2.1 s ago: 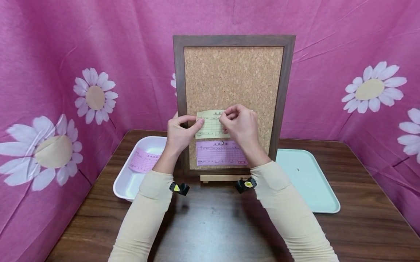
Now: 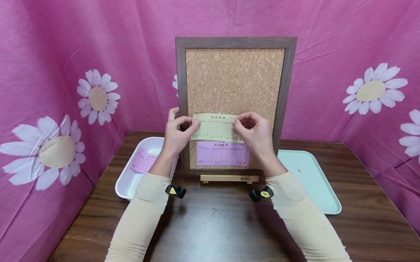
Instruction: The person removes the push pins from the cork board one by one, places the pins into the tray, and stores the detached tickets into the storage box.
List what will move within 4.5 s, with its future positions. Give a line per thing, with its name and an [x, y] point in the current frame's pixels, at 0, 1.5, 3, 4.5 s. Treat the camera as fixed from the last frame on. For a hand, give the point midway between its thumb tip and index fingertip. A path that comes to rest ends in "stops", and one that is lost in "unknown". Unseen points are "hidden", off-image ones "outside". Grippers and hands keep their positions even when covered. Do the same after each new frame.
yellow paper ticket: [217, 127] [203, 128] [181, 130] [154, 137]
small metal push pin: [237, 119] [262, 124] [288, 132] [302, 155]
left hand: [201, 122] [183, 123] [161, 125] [134, 132]
right hand: [241, 120] [269, 125] [296, 132] [311, 157]

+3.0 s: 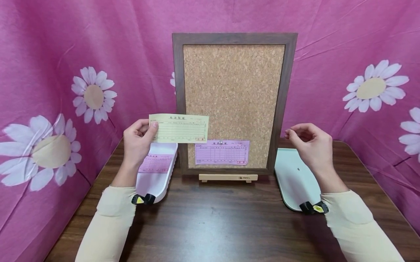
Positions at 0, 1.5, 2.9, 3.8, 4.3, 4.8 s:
yellow paper ticket: [178, 129] [155, 135] [147, 155] [153, 164] [152, 168] [152, 168]
small metal push pin: [287, 131] [302, 154] [299, 168] [301, 171] [298, 179] [298, 179]
left hand: [158, 124] [131, 131] [124, 148] [133, 156] [126, 154] [134, 153]
right hand: [296, 131] [311, 156] [308, 172] [309, 174] [316, 171] [317, 168]

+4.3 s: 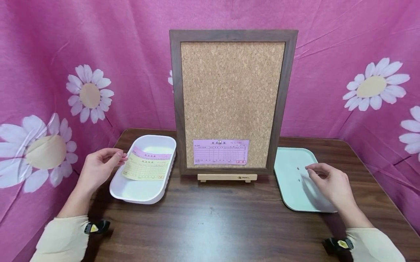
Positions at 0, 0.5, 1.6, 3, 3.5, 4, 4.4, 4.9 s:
left hand: [123, 154] [131, 153] [143, 150] [159, 151] [166, 149] [173, 149] [175, 148] [182, 148]
right hand: [316, 171] [317, 168] [310, 160] [294, 151] [287, 149] [280, 149] [275, 148] [267, 148]

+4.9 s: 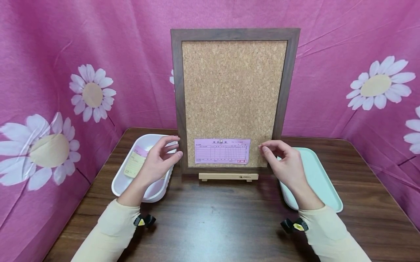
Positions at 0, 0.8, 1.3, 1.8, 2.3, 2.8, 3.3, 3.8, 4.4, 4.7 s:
left hand: [183, 147] [194, 148] [198, 148] [198, 147] [199, 149] [200, 149] [201, 153] stops
right hand: [268, 147] [255, 149] [249, 149] [246, 147] [246, 147] [242, 147] [237, 146] [233, 145] [228, 144] [227, 144]

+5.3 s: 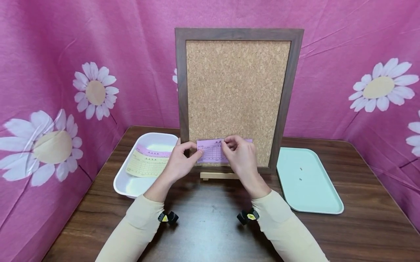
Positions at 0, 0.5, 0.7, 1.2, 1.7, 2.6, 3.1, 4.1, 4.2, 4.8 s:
purple paper ticket: [223, 151] [222, 152] [222, 152] [222, 152] [222, 152] [223, 151] [218, 148] [203, 145] [203, 145] [196, 141]
small metal push pin: [223, 140] [222, 141] [222, 141] [222, 140] [223, 141] [228, 142] [231, 143] [244, 143] [245, 143] [262, 142]
left hand: [205, 152] [206, 152] [206, 153] [206, 153] [206, 152] [205, 153] [200, 151] [184, 147] [183, 147] [176, 146]
right hand: [228, 143] [227, 143] [227, 144] [228, 143] [228, 144] [233, 146] [236, 147] [251, 144] [253, 144] [269, 143]

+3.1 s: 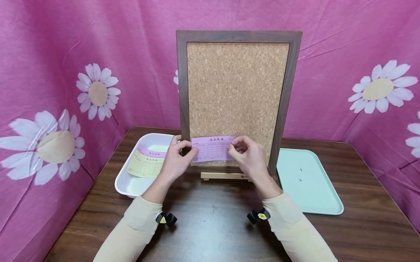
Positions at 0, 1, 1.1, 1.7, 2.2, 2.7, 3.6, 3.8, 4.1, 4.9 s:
purple paper ticket: [219, 148] [204, 145] [203, 145] [197, 142] [190, 140] [185, 142] [168, 144] [166, 143] [160, 145] [145, 152]
small metal push pin: [231, 143] [244, 143] [245, 143] [261, 142] [271, 143] [279, 145] [296, 153] [299, 154] [302, 159] [308, 171]
left hand: [200, 151] [184, 148] [184, 147] [177, 146] [170, 144] [165, 142] [147, 143] [144, 142] [137, 144] [121, 150]
right hand: [236, 148] [251, 144] [253, 144] [269, 144] [279, 144] [287, 146] [305, 155] [307, 157] [311, 161] [317, 173]

